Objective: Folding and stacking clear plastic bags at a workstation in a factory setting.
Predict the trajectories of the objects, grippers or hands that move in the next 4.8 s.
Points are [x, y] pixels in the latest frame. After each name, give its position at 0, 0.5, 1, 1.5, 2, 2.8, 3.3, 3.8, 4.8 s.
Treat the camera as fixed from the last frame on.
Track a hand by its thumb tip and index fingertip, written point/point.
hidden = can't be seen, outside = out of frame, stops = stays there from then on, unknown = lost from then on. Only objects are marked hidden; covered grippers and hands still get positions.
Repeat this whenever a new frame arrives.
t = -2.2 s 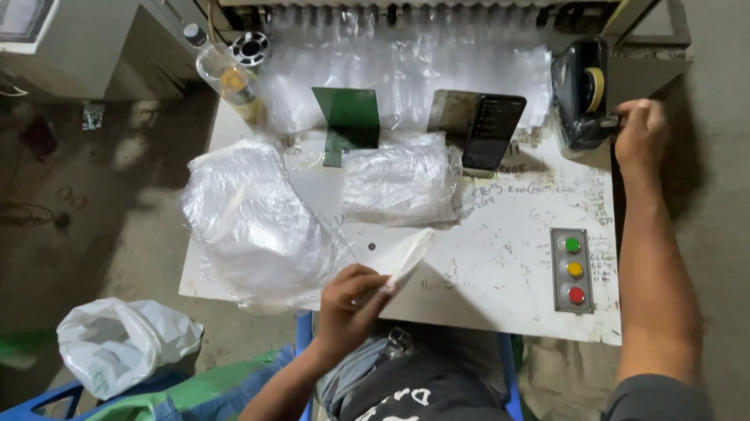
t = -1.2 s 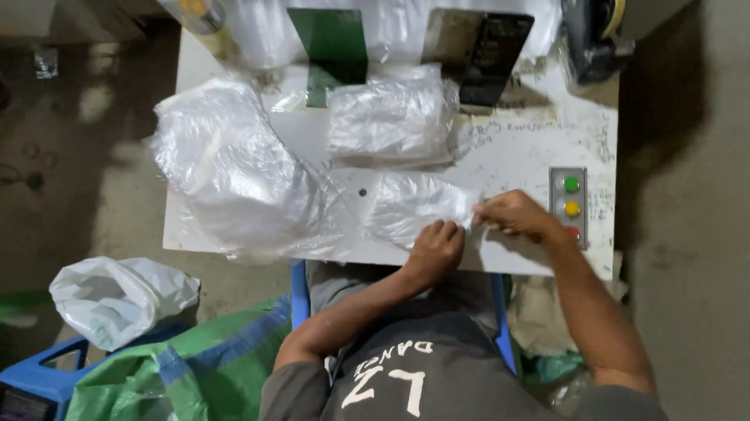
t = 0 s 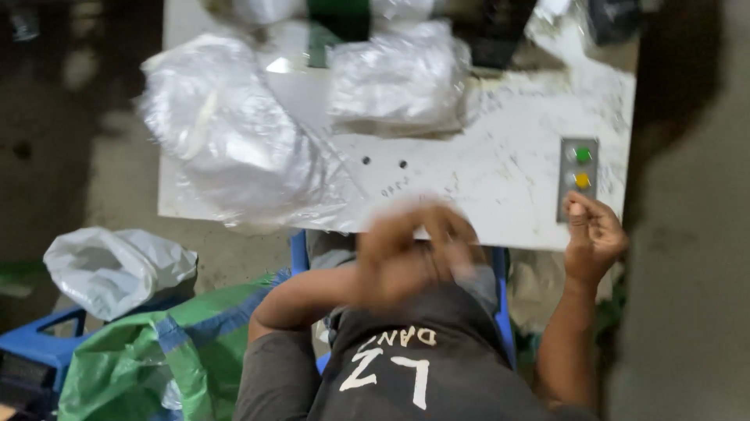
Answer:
stack of clear plastic bags: outside outside outside outside [420, 173] [436, 191] [427, 180] [422, 188] [476, 186]
stack of clear plastic bags: outside outside outside [563, 70] [550, 110] stops
left hand: [428, 249]/[434, 248] outside/[251, 7] outside [288, 51]/[260, 38] [391, 131]/[397, 130] [404, 187]/[405, 185] [396, 174]/[396, 168] [405, 173]/[406, 168] [355, 151]/[366, 145]
right hand: [582, 203]/[581, 193] outside outside [566, 123]/[560, 103] [496, 148]/[463, 140] [457, 213]/[434, 197] [460, 222]/[459, 178] [445, 189]/[440, 184] [486, 202]/[504, 190]

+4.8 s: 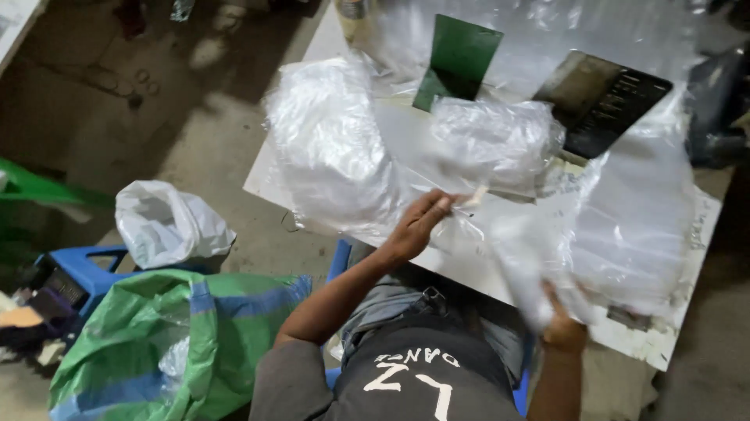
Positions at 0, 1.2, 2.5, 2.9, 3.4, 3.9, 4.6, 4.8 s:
stack of clear plastic bags: [533, 263] [525, 268] [462, 217] [466, 226] [470, 220] [463, 229] stops
stack of clear plastic bags: [633, 222] [633, 222] [633, 222] [633, 222] [633, 222] [633, 222] [657, 214] [512, 328]
single clear wrapper bag: [463, 222] [500, 249] [477, 224] [479, 222] [490, 218] [491, 234] stops
left hand: [447, 198]/[456, 195] [466, 245]/[457, 245] [483, 264]/[492, 248] [463, 217]/[464, 191] [455, 213]/[459, 190] [391, 81]/[387, 80] [518, 238]/[506, 165] [522, 287]/[535, 277]
right hand: [540, 281]/[559, 276] [508, 270]/[516, 249] [514, 223]/[487, 212] [555, 236]/[560, 218] [450, 232]/[484, 196] [697, 222]/[704, 206] [637, 260]/[679, 232] [558, 338]/[573, 315]

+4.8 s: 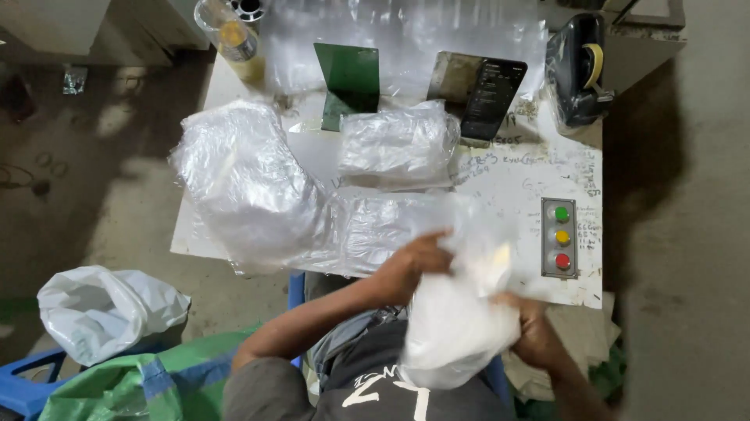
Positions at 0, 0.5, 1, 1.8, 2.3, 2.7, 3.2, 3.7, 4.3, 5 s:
stack of clear plastic bags: [393, 232] [393, 232] [393, 232] hidden hidden [412, 261] [402, 264] [578, 258] [478, 268] [424, 247]
stack of clear plastic bags: [459, 316] [434, 360] [409, 324] [398, 237] [408, 241] [412, 239] [407, 248] [584, 251] [499, 249] [431, 248]
single clear wrapper bag: [404, 232] [404, 232] [404, 232] [404, 232] [416, 247] [403, 260] [394, 265] [577, 258] [475, 268] hidden
single clear wrapper bag: hidden hidden hidden hidden hidden hidden hidden [414, 240] [439, 233] [434, 235]
left hand: [450, 277]/[459, 264] [391, 335]/[397, 338] [366, 272]/[411, 302] [395, 234]/[384, 202] [387, 235]/[365, 206] [387, 253]/[354, 220] [254, 219]/[253, 225] [400, 218]/[429, 223] [398, 217]/[399, 224] [386, 237]/[395, 215]
right hand: [507, 311]/[515, 286] [435, 352]/[400, 339] [433, 339]/[422, 300] [346, 250]/[346, 219] [435, 241]/[460, 223] [434, 266]/[429, 248] [419, 279]/[416, 246] [579, 271]/[599, 270] [500, 275]/[513, 244] [432, 276]/[431, 249]

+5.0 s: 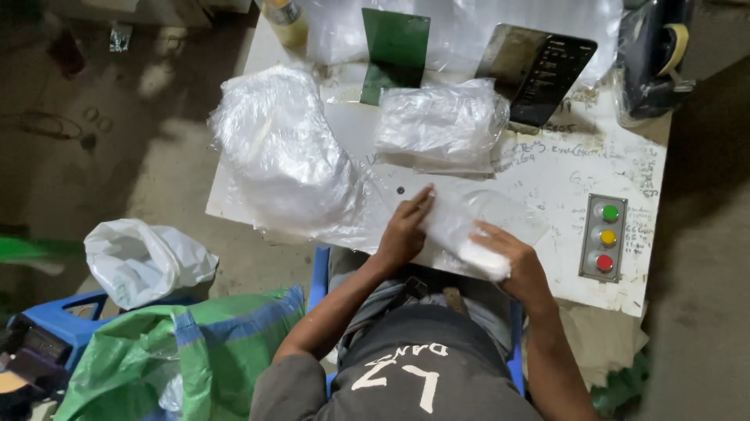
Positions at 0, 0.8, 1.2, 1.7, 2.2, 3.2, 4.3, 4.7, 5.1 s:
stack of clear plastic bags: [463, 234] [484, 197] [463, 217] [486, 218] [460, 249] [460, 280] [451, 213] [467, 225] [528, 272]
stack of clear plastic bags: [471, 236] [484, 197] [463, 217] [486, 219] [460, 249] [460, 280] [450, 213] [467, 225] [527, 272]
single clear wrapper bag: [475, 222] [486, 207] [475, 223] [492, 219] [461, 244] [460, 280] [450, 213] [467, 225] [527, 272]
left hand: [423, 220]/[435, 199] [510, 289]/[507, 282] [489, 291]/[495, 258] [447, 218]/[460, 193] [444, 240]/[443, 235] [469, 241]/[455, 230] [484, 239]/[484, 239] [492, 238]/[489, 239] [482, 212]/[480, 205]
right hand: [468, 265]/[470, 237] [507, 214]/[499, 219] [546, 210]/[561, 194] [412, 222]/[437, 179] [463, 251]/[461, 237] [473, 238]/[476, 246] [568, 178]/[565, 183] [501, 233]/[500, 230] [539, 277]/[550, 267]

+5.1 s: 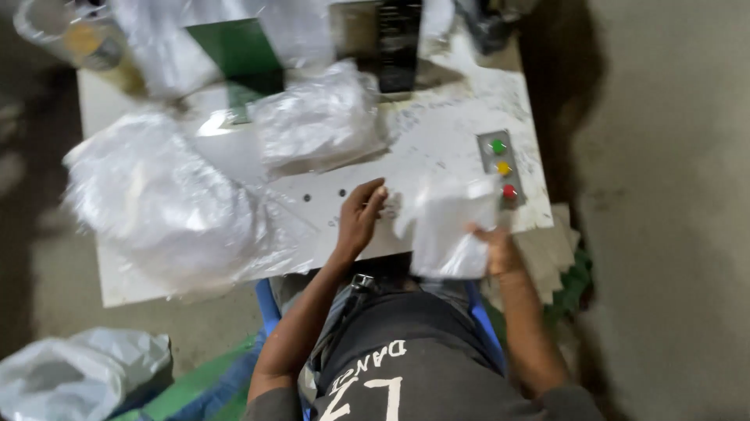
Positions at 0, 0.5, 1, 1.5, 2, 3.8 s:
stack of clear plastic bags: [451, 225] [582, 259] hidden hidden hidden hidden
stack of clear plastic bags: [451, 225] [582, 259] hidden hidden hidden hidden
single clear wrapper bag: [451, 225] [582, 259] hidden hidden hidden hidden
stack of clear plastic bags: [187, 41] [187, 41] [187, 41] [187, 41] [187, 41] [366, 101]
left hand: [385, 188]/[384, 181] [390, 203]/[391, 205] [380, 206]/[381, 206] [135, 105]/[169, 111] [106, 16]/[177, 49] [350, 157]/[343, 147]
right hand: [461, 225]/[469, 211] [553, 277]/[567, 267] [525, 181]/[521, 183] [453, 76]/[462, 69] outside [416, 159]/[398, 142]

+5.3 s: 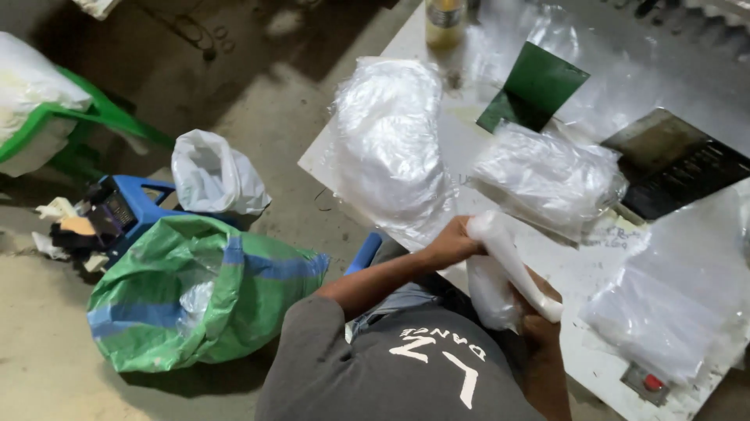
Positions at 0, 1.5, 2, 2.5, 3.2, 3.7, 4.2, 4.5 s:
stack of clear plastic bags: [504, 269] [576, 306] [566, 300] [506, 267] [575, 268] [562, 252] [510, 274] [523, 269]
single clear wrapper bag: hidden [515, 270] [532, 281] [520, 252] [587, 261] [574, 267] [523, 277] [542, 271]
left hand: [496, 246]/[498, 225] [502, 248]/[499, 250] [507, 261]/[512, 257] [499, 239]/[509, 224] [545, 280]/[551, 276] [569, 365]/[578, 362] [519, 270]/[531, 243] [525, 256]/[538, 232]
right hand: [511, 291]/[519, 269] [582, 313]/[597, 296] [568, 313]/[589, 296] [509, 307]/[510, 276] [552, 297]/[565, 288] [607, 274]/[579, 268] [551, 285]/[555, 262] [571, 273]/[582, 244]

